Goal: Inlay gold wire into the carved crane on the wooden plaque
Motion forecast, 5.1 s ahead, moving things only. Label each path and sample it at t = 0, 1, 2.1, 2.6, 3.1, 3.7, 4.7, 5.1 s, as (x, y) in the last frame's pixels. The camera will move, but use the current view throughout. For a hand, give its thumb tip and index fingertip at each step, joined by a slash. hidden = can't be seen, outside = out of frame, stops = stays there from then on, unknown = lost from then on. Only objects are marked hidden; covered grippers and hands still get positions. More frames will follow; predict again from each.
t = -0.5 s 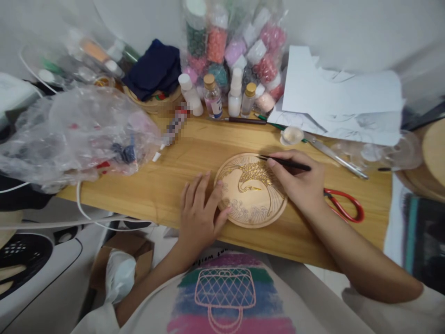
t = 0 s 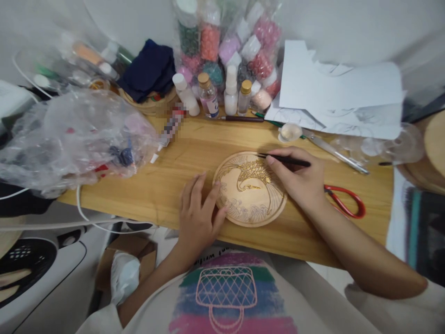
black tweezers: (284, 160) (284, 155) (271, 156) (275, 154) stops
thin gold wire strand: hidden hidden (123, 249) (236, 216) (238, 210) (240, 210) (240, 214) (239, 215)
left hand: (224, 205)/(219, 183) (172, 160)/(174, 155) (207, 212)/(200, 210) (238, 224)/(232, 221) (239, 223)/(234, 222) (234, 226)/(233, 221) (235, 229)/(236, 222) (235, 231)/(238, 223)
right hand: (268, 157)/(267, 156) (270, 155)/(268, 153) (273, 158)/(264, 154) (243, 216)/(234, 207) (242, 203)/(240, 207) (243, 205)/(249, 208) (241, 211)/(249, 213) (239, 212)/(248, 213)

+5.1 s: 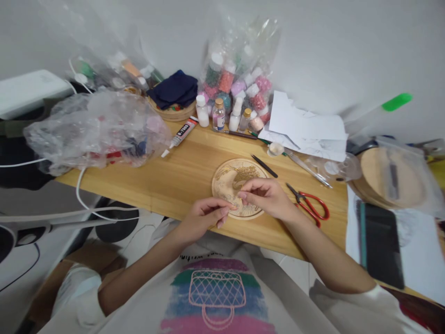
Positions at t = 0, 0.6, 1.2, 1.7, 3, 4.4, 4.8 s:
thin gold wire strand: (236, 200) (236, 201) (239, 198) (258, 192) hidden hidden hidden
left hand: (232, 210)/(233, 211) (233, 212)/(234, 213) (235, 221)/(243, 212) (238, 229)/(246, 230) (218, 202)/(220, 186) (220, 203)/(220, 184) (220, 206)/(220, 188)
right hand: (237, 195)/(242, 201) (237, 198)/(241, 202) (237, 192)/(236, 196) (255, 172)/(253, 172) (244, 174)/(242, 173) (236, 183)/(230, 181) (232, 184)/(226, 182)

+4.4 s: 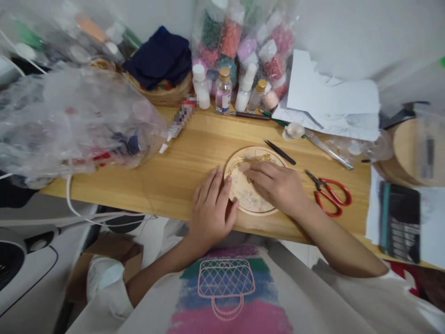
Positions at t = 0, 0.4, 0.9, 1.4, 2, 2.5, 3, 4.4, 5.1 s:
left hand: (235, 201)/(234, 180) (236, 203)/(233, 184) (233, 201)/(234, 189) (233, 201)/(234, 186) (233, 201)/(234, 184) (232, 202)/(232, 188) (236, 201)/(233, 183) (246, 209)/(232, 181) (247, 209)/(232, 180)
right hand: (252, 177)/(243, 174) (248, 179)/(239, 176) (244, 179)/(239, 176) (244, 178)/(237, 177) (243, 178)/(237, 177) (263, 167)/(253, 161) (259, 164)/(248, 159) (260, 165)/(247, 159) (262, 166)/(248, 161)

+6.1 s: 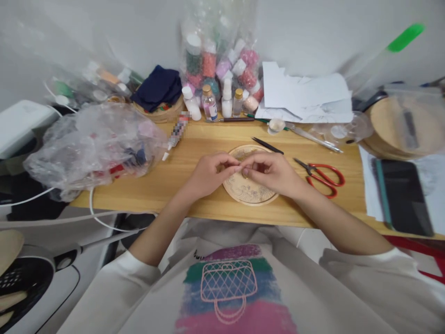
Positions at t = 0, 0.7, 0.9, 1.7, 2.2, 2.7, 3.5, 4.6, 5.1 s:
black tweezers: (268, 146) (268, 146) (268, 146) (268, 146) (268, 146) (268, 146) (268, 146) (264, 142) (285, 144)
thin gold wire strand: (241, 168) (249, 159) (250, 157) (244, 152) (240, 154) (241, 167) (241, 166) (226, 161) (226, 164)
left hand: (239, 168)/(240, 170) (247, 163)/(247, 163) (250, 154)/(248, 158) (239, 134)/(236, 142) (239, 149)/(230, 158) (239, 164)/(239, 171) (238, 167)/(242, 169) (220, 161)/(224, 164) (221, 163)/(224, 162)
right hand: (242, 171)/(238, 170) (249, 162)/(248, 157) (249, 162)/(250, 154) (247, 158)/(249, 161) (246, 161)/(247, 168) (244, 169)/(240, 173) (244, 169)/(243, 176) (267, 142)/(266, 144) (284, 145)/(283, 147)

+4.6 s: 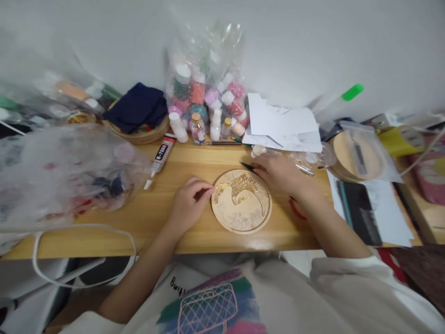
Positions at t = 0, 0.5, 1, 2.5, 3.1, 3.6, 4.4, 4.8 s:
black tweezers: (252, 168) (271, 171) (302, 177) (261, 158) (250, 163) (234, 181) stops
thin gold wire strand: (216, 187) (216, 190) (218, 188) (216, 164) (217, 171) (220, 179) stops
left hand: (210, 189)/(214, 191) (211, 189)/(214, 188) (211, 190)/(215, 187) (209, 163)/(214, 167) (212, 171)/(212, 175) (217, 178)/(219, 180) (211, 175)/(215, 178) (211, 178)/(216, 179)
right hand: (255, 168)/(253, 168) (270, 171)/(268, 171) (304, 171)/(311, 159) (249, 161)/(245, 161) (239, 163)/(232, 164) (222, 180)/(218, 181) (223, 179)/(218, 183) (226, 176)/(223, 181)

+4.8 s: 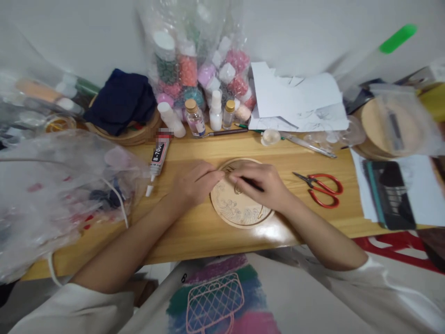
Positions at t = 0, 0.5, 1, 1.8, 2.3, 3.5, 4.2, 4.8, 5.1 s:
black tweezers: (247, 180) (300, 145) (256, 176) (247, 183) (245, 185) (252, 176) (240, 196) (241, 191) (243, 190)
thin gold wire strand: (227, 174) (224, 168) (223, 173) (224, 181) (223, 181) (222, 177) (221, 183) stops
left hand: (219, 178)/(224, 178) (216, 170)/(223, 171) (215, 176)/(219, 178) (217, 180)/(218, 182) (216, 181)/(216, 182) (215, 183)/(217, 183) (217, 183)/(219, 184) stops
right hand: (235, 174)/(233, 180) (285, 128)/(280, 138) (237, 178)/(239, 173) (232, 185)/(230, 184) (230, 186)/(227, 185) (230, 180)/(232, 177) (228, 193)/(224, 192) (228, 190)/(223, 189) (229, 188)/(226, 188)

